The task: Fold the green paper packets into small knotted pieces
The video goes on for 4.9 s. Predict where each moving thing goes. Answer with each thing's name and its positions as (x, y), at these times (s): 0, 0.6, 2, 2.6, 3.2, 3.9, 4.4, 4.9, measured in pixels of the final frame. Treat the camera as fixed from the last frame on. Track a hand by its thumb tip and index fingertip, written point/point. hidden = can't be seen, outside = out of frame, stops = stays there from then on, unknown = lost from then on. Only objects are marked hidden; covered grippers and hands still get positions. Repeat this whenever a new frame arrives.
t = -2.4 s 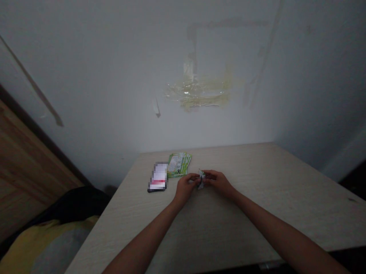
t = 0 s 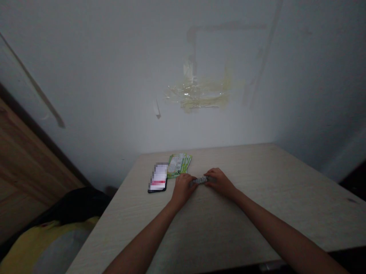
small folded green paper packet: (201, 180) (201, 180) (201, 178) (218, 167) (221, 165) stops
left hand: (197, 185)/(197, 181) (197, 184)/(198, 180) (197, 183)/(198, 177) (196, 183)/(198, 178) (195, 183)/(198, 179) (192, 180)/(189, 171) (191, 179)/(190, 172) (188, 178)/(190, 174)
right hand: (206, 183)/(204, 177) (207, 182)/(204, 179) (208, 179)/(207, 179) (223, 170)/(222, 171) (225, 168)/(222, 168) (207, 182)/(203, 179) stops

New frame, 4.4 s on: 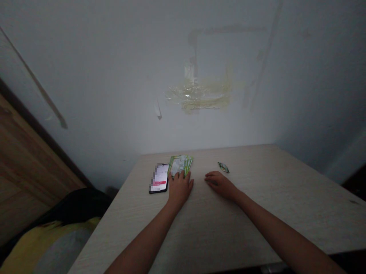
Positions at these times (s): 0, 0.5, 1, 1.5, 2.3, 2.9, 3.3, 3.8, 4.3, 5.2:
green and white paper packet: (178, 166) (179, 167) (185, 166) (197, 174) (202, 178) (203, 180) (203, 180) (202, 177) (203, 179) (201, 181)
left hand: (192, 180)/(191, 172) (188, 179)/(191, 175) (189, 176)/(190, 176) (204, 188)/(204, 187) (201, 193)/(203, 185) (200, 194)/(202, 185) (200, 192)/(202, 184) (198, 185)/(200, 180) (198, 182)/(198, 171) (198, 187)/(202, 182)
right hand: (209, 183)/(204, 180) (209, 183)/(204, 180) (209, 183)/(204, 178) (208, 183)/(202, 180) (208, 193)/(203, 179) (209, 195)/(204, 181) (209, 193)/(203, 180) (212, 183)/(206, 181) (212, 178)/(209, 170) (209, 182)/(205, 181)

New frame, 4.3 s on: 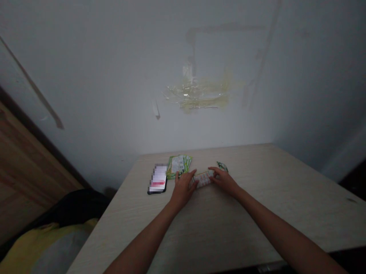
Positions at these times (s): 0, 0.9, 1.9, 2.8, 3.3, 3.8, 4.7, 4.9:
left hand: (197, 182)/(197, 171) (197, 187)/(201, 182) (199, 189)/(202, 188) (196, 186)/(199, 184) (196, 186)/(199, 184) (195, 185)/(198, 183) stops
right hand: (211, 178)/(208, 169) (208, 182)/(204, 181) (209, 180)/(205, 177) (208, 181)/(203, 176) stops

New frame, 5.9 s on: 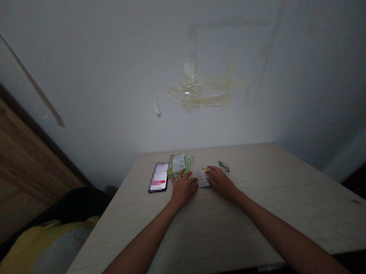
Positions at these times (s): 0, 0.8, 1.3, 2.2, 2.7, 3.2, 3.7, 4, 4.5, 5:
right hand: (208, 179)/(205, 173) (208, 181)/(205, 177) (208, 181)/(204, 177) (208, 181)/(205, 175) (208, 179)/(206, 176) (208, 179)/(205, 176) (209, 180)/(207, 176) (209, 179)/(209, 180) stops

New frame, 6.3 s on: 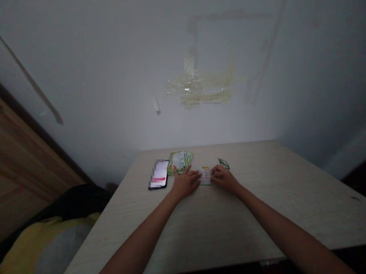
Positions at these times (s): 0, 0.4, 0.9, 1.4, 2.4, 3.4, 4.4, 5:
right hand: (211, 179)/(213, 183) (211, 177)/(210, 179) (209, 175)/(208, 176) (208, 172)/(206, 170) (210, 175)/(209, 175) (209, 172)/(208, 173) (209, 175)/(208, 175) (209, 178)/(209, 178)

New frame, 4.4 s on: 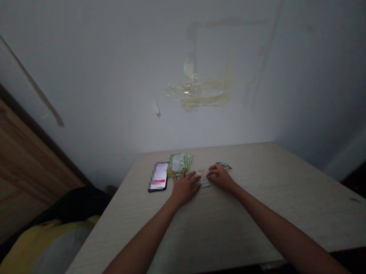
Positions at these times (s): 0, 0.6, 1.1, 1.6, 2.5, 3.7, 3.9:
right hand: (209, 177)/(208, 177) (209, 180)/(209, 180) (211, 187)/(210, 185) (211, 184)/(210, 183) (208, 174)/(205, 173) (208, 175)/(205, 171) (209, 176)/(206, 175)

